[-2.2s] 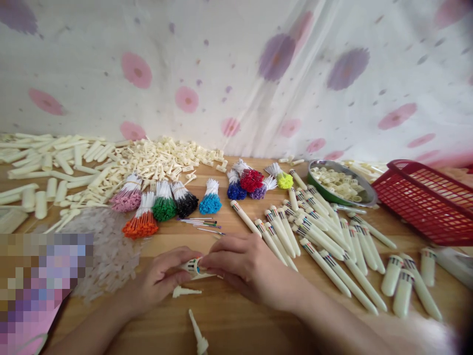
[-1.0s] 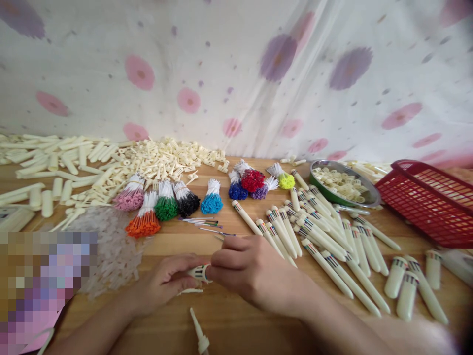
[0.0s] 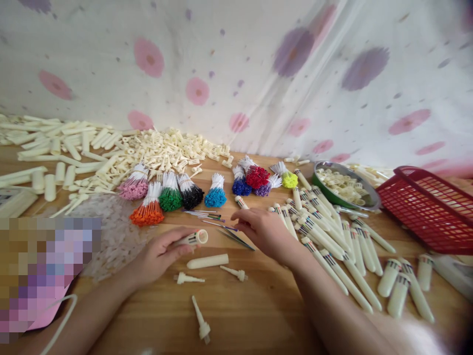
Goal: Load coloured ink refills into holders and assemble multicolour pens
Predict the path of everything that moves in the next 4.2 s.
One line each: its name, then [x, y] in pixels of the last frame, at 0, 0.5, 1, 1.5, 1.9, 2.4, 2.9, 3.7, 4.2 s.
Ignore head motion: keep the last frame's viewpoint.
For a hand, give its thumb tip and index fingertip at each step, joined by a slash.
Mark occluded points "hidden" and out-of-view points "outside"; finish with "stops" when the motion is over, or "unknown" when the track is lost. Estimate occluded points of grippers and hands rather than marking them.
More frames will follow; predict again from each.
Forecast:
cream slotted pen holder: [194, 239] [189, 239] [193, 246] [195, 253] [197, 250] [197, 245] [199, 251] stops
teal tweezers: [238, 237] [231, 214] [216, 241] [212, 250] [214, 248] [215, 245] [216, 250] [216, 253] [217, 247]
left hand: [191, 245]/[197, 230] [185, 242]/[192, 234] [184, 249]/[198, 237] [189, 256]/[203, 244] [190, 253]/[205, 241] [190, 249]/[202, 235] [191, 255]/[203, 242] [194, 257]/[206, 245] [196, 252]/[203, 243]
right hand: [236, 227]/[233, 223] [238, 220]/[234, 217] [226, 244]/[222, 236] [224, 252]/[218, 245] [224, 248]/[222, 246] [228, 248]/[224, 240] [226, 252]/[224, 245] [230, 256]/[226, 251] [231, 251]/[227, 244]

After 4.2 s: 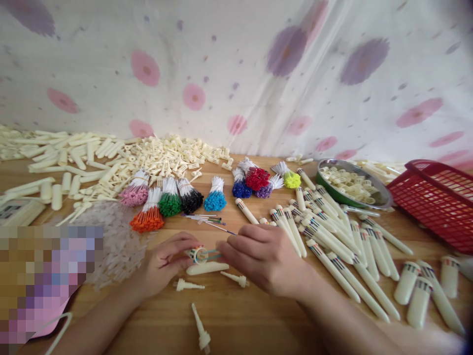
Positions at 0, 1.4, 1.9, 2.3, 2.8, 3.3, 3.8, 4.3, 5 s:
cream slotted pen holder: [197, 255] [192, 238] [192, 239] [192, 239] [192, 252] [193, 256] [197, 261] [196, 253] [188, 240]
teal tweezers: [213, 253] [231, 240] [231, 240] [231, 240] [231, 240] [231, 240] [231, 240] [226, 236] [221, 232]
blue ink refill: hidden hidden hidden [237, 199] [219, 260] [213, 267] [215, 269] [204, 258] hidden
cream lower pen barrel: [208, 267] [208, 267] [208, 267] [208, 267] [208, 267] [208, 267] [208, 267] [208, 267] [206, 255]
left hand: [194, 258]/[201, 249] [191, 247]/[191, 237] [190, 249]/[191, 238] [191, 249]/[190, 236] [182, 249]/[192, 242] [183, 250]/[194, 249] [188, 253]/[198, 253] [190, 252]/[196, 246] [185, 245]/[186, 235]

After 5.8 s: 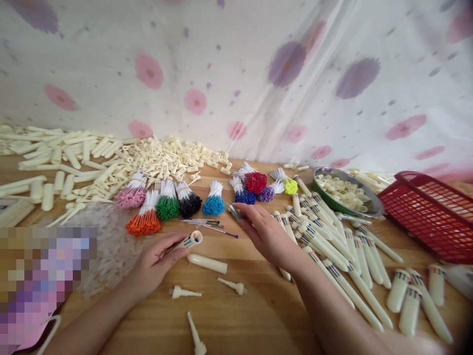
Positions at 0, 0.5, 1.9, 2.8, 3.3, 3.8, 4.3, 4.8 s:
cream slotted pen holder: [189, 241] [196, 262] [197, 279] [197, 281] [197, 280] [200, 273] [201, 261] [194, 251]
teal tweezers: [234, 212] [219, 255] [212, 271] [216, 273] [215, 275] [216, 273] [218, 263] [231, 237]
left hand: [186, 249]/[188, 237] [190, 265]/[202, 267] [192, 272]/[205, 289] [191, 274]/[205, 288] [191, 278]/[209, 277] [192, 277]/[205, 263] [193, 267]/[203, 254] [192, 261]/[195, 246]
right hand: [242, 220]/[233, 208] [237, 252]/[223, 244] [229, 270]/[217, 261] [228, 273]/[219, 266] [229, 274]/[216, 264] [229, 274]/[218, 266] [230, 265]/[222, 258] [236, 239]/[239, 235]

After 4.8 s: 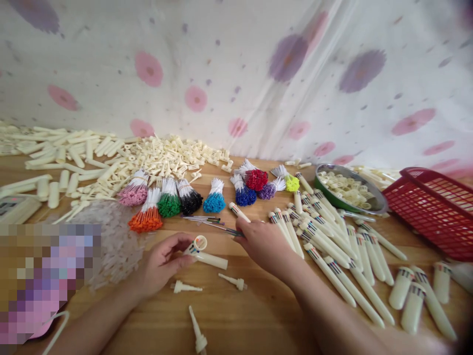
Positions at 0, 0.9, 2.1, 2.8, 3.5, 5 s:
cream slotted pen holder: [195, 247] [194, 239] [194, 243] [194, 240] [202, 253] [202, 258]
teal tweezers: [231, 233] [238, 247] [238, 247] [238, 247] [238, 247] hidden
red ink refill: hidden hidden hidden [240, 196] [229, 251] [212, 256]
bundle of red refills: [256, 177] [256, 177] [244, 187] stops
bundle of dark blue refills: [245, 193] [242, 191] [228, 193] stops
left hand: [193, 257]/[195, 242] [194, 250]/[192, 238] [194, 252]/[196, 240] [190, 247]/[197, 237] [187, 256]/[203, 244] [190, 259]/[207, 249]
right hand: [237, 235]/[240, 232] [242, 199]/[252, 195] [241, 184]/[242, 182] [252, 210]/[261, 221] [247, 249]/[257, 253] [226, 240]/[231, 255]

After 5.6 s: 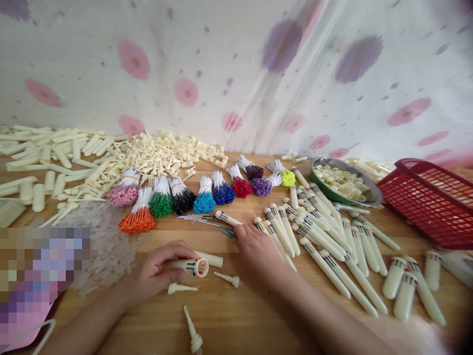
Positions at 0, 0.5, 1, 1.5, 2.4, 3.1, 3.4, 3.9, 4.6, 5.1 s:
cream slotted pen holder: [191, 266] [192, 268] [195, 272] [201, 272] [198, 274] [200, 275] [199, 272] [197, 280] [201, 276] [197, 269]
teal tweezers: [227, 232] [223, 272] [220, 274] [222, 274] [224, 277] [223, 279] [224, 275] [222, 283] [220, 282] [234, 264]
left hand: [185, 272]/[196, 260] [186, 271]/[196, 261] [189, 274]/[200, 264] [191, 271]/[205, 263] [189, 276]/[203, 265] [189, 274]/[206, 268] [188, 273]/[204, 268] [187, 277]/[205, 273] [190, 274]/[206, 270] [186, 268]/[200, 263]
right hand: [238, 237]/[236, 238] [241, 274]/[233, 268] [239, 273]/[235, 278] [240, 276]/[237, 279] [242, 278]/[238, 278] [243, 285]/[234, 280] [244, 277]/[236, 275] [246, 288]/[234, 281] [248, 292]/[234, 284] [246, 258]/[241, 252]

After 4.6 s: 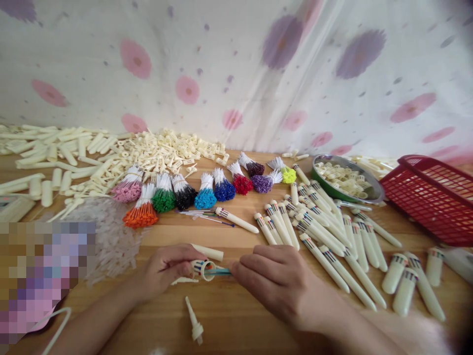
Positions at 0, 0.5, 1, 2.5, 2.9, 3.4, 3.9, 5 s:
cream slotted pen holder: [202, 268] [198, 261] [194, 252] [192, 245] [198, 249] [198, 247] [202, 250] [192, 262]
teal tweezers: [220, 272] [234, 256] [244, 244] [244, 244] [244, 244] [244, 244] [244, 244] [239, 237]
purple ink refill: hidden hidden hidden [236, 190] [231, 237] [226, 243] [224, 248] [197, 267]
left hand: [192, 265]/[207, 263] [187, 260]/[201, 256] [190, 259]/[198, 248] [184, 250]/[193, 246] [186, 251]/[197, 247] [189, 250]/[198, 244] [192, 253]/[200, 245] [184, 263]/[195, 252]
right hand: [245, 280]/[233, 274] [245, 250]/[240, 245] [246, 219]/[252, 221] [256, 195]/[257, 201] [261, 231]/[256, 234] [255, 239]/[252, 247] [246, 247]/[244, 258] [242, 246]/[247, 240]

